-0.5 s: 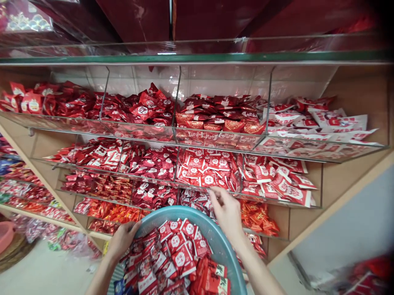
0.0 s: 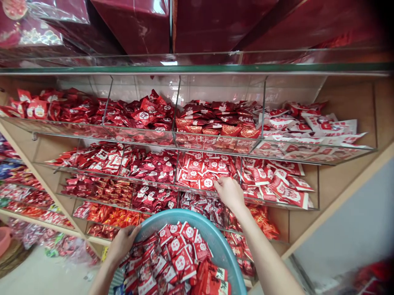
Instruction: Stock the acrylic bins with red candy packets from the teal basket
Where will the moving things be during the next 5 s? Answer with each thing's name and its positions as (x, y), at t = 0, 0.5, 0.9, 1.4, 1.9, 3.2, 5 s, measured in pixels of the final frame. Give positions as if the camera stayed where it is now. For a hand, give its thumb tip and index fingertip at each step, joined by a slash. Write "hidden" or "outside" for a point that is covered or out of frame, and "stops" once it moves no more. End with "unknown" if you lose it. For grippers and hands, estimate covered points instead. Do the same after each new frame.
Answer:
red and white candy packet: (208, 183) (209, 188) (178, 219) (176, 226) hidden (175, 226) (176, 227)
red and white candy packet: hidden hidden hidden hidden (199, 181) (199, 182) (189, 238)
right hand: (216, 181)/(218, 190) (219, 187)/(219, 196) (186, 215)/(188, 223) (183, 221)/(185, 232) (198, 189)/(197, 194) (204, 183)/(207, 188) (205, 186)/(207, 195)

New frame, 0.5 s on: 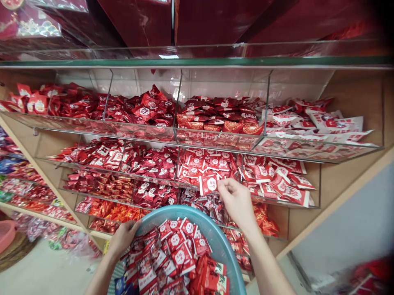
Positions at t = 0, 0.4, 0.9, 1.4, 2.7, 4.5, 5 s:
red and white candy packet: (210, 184) (178, 215) (176, 222) hidden (176, 222) (176, 223) hidden
red and white candy packet: hidden hidden hidden (199, 178) (199, 179) (189, 233) hidden
right hand: (220, 183)/(219, 193) (186, 211)/(188, 218) (184, 217)/(186, 227) (198, 186)/(197, 191) (205, 179)/(207, 185) (205, 183)/(207, 191) (202, 169)/(205, 179)

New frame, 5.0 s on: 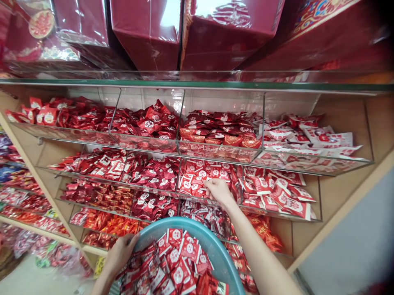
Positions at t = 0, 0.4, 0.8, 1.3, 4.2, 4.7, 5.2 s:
red and white candy packet: (199, 188) (199, 188) (177, 227) (175, 257) stops
red and white candy packet: hidden hidden hidden hidden (197, 234) (190, 239) (187, 239)
right hand: (203, 180)/(207, 190) (205, 187)/(206, 196) (186, 229)/(189, 241) (183, 255)/(189, 263) (196, 219)/(198, 228) (188, 224)/(189, 230) (184, 227)/(183, 226)

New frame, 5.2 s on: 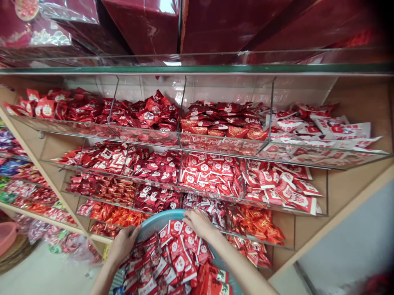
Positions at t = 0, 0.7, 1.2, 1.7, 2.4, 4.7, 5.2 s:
red and white candy packet: hidden (190, 178) (189, 178) (189, 178) (200, 239) hidden hidden
right hand: (185, 219)/(184, 219) (187, 228)/(187, 216) (184, 177)/(195, 179) (185, 179)/(194, 178) (198, 241)/(204, 243) (207, 175)/(207, 173) (211, 166)/(208, 166)

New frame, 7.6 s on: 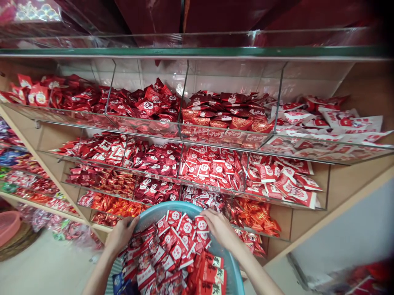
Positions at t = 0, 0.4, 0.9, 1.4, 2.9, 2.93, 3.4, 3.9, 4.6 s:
teal plastic basket: hidden (174, 254) (173, 255) (172, 257) (193, 261) (193, 262) (192, 265) (189, 246) (189, 248)
red and white candy packet: (201, 225) (196, 220) (195, 220) (193, 220) (206, 222) stops
right hand: (207, 217)/(199, 218) (198, 209)/(191, 214) (222, 229)/(221, 220) (229, 260)/(225, 246) (252, 266)/(243, 247) (251, 265)/(243, 247) (250, 264)/(246, 247) (255, 235)/(258, 220) (214, 164)/(215, 157)

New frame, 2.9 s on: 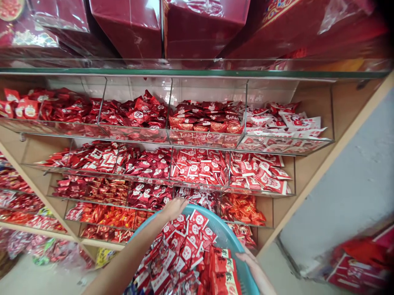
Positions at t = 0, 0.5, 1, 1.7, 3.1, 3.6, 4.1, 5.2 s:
teal plastic basket: (188, 257) (188, 261) (184, 244) (184, 246) hidden (183, 247) (183, 250) (183, 257)
red and white candy packet: hidden hidden hidden (205, 164) (194, 219) hidden hidden hidden
red and white candy packet: hidden hidden hidden hidden hidden hidden (218, 166) (195, 208)
right hand: (239, 251)/(233, 238) (237, 250)/(235, 238) (240, 224)/(243, 211) (202, 165)/(203, 158) (195, 216)/(193, 219) (193, 201)/(188, 197) (211, 169)/(215, 169) (201, 205)/(205, 208)

